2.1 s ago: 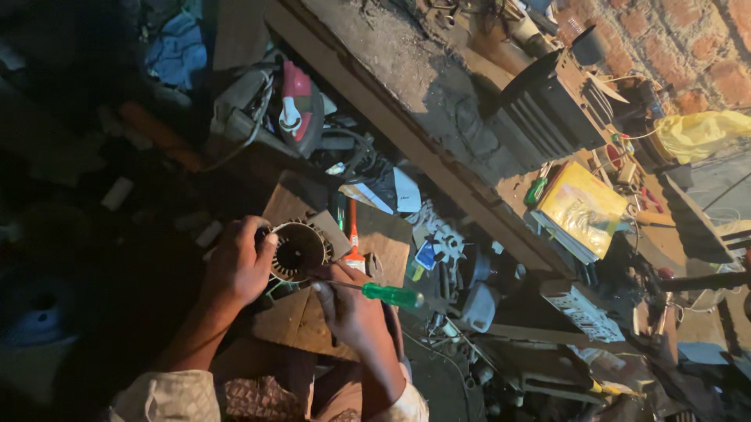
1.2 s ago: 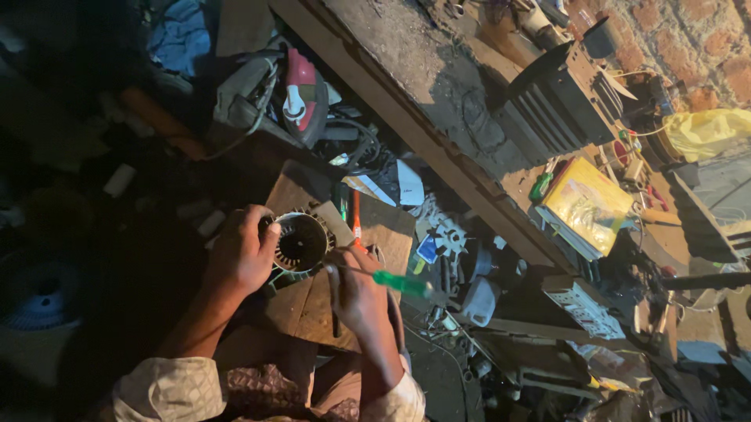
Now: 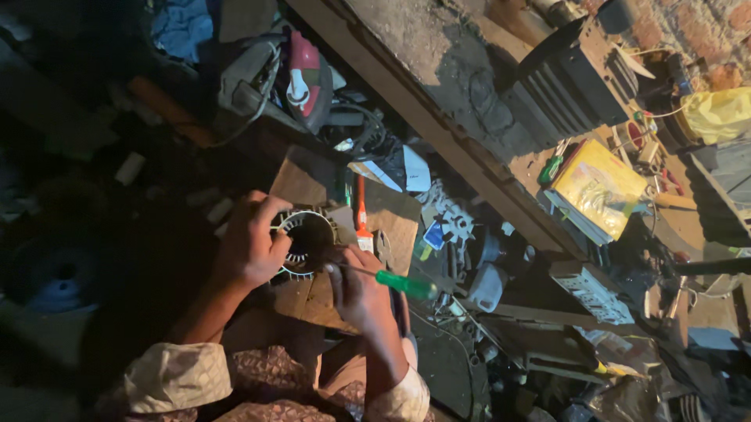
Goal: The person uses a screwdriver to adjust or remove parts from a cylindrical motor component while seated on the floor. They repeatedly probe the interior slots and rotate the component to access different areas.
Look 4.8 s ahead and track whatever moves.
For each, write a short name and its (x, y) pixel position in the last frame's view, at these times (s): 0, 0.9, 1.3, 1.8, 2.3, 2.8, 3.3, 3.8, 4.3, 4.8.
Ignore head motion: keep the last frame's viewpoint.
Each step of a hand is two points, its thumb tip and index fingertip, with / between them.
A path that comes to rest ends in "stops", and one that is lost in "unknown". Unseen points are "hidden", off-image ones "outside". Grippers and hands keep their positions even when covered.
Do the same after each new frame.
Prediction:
cylindrical slotted motor stator: (307, 241) (319, 256) (320, 259) stops
long green-handled screwdriver: (372, 273) (377, 322) (387, 332) (401, 318) (392, 330) (363, 348) (366, 365) (382, 345) (387, 335) (392, 335)
left hand: (282, 228)/(288, 204) (309, 241)/(300, 227) (306, 240)/(291, 237) (305, 240)/(288, 239) stops
right hand: (332, 266)/(334, 258) (339, 296)/(337, 280) (343, 302)/(340, 284) (355, 292)/(352, 282) (343, 297)/(342, 283) (333, 308)/(329, 288) (334, 315)/(333, 298) (341, 311)/(336, 294) (344, 306)/(339, 291) (345, 307)/(344, 291)

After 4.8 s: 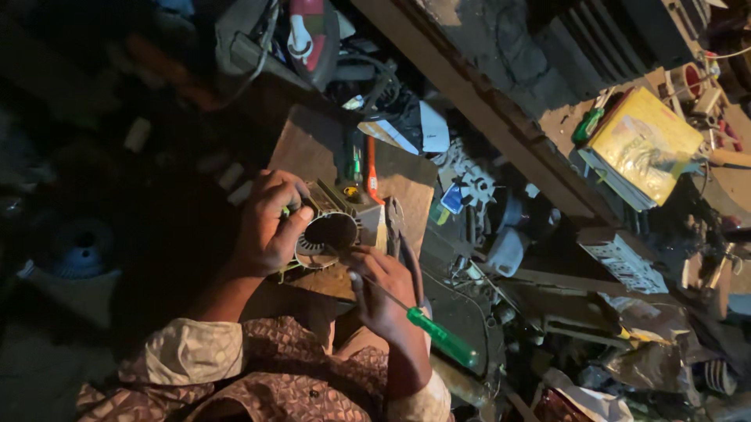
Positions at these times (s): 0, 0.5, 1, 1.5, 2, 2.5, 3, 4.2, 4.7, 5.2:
long green-handled screwdriver: (404, 307) (396, 308) (394, 309) (392, 313) (395, 316) (394, 321) (381, 333) (417, 334) (398, 339) (403, 343)
right hand: (356, 278)/(354, 261) (351, 278)/(349, 260) (349, 275)/(346, 259) (349, 278)/(343, 263) (351, 279)/(345, 264) (350, 280)/(346, 264) (340, 283)/(337, 262) (385, 299)/(385, 293) (370, 314)/(374, 300) (380, 316)/(383, 302)

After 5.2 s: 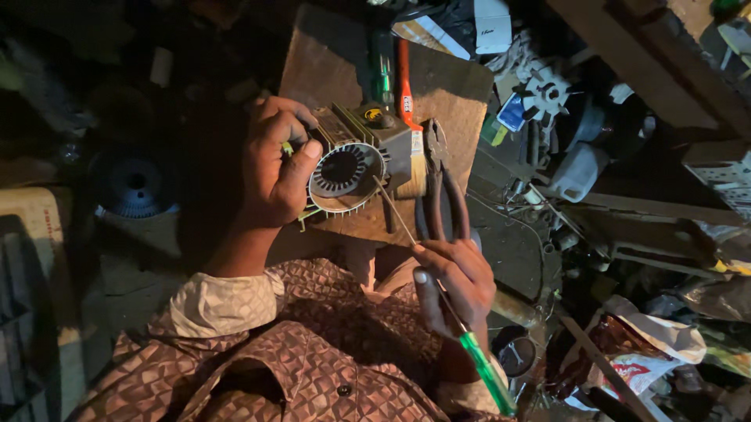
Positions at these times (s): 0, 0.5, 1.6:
long green-handled screwdriver: (444, 295) (462, 297) (462, 291)
left hand: (318, 146)/(301, 150) (318, 149)/(302, 151) (325, 161)/(307, 157)
right hand: (417, 266)/(421, 250) (434, 258)/(437, 244) (436, 258)/(437, 241)

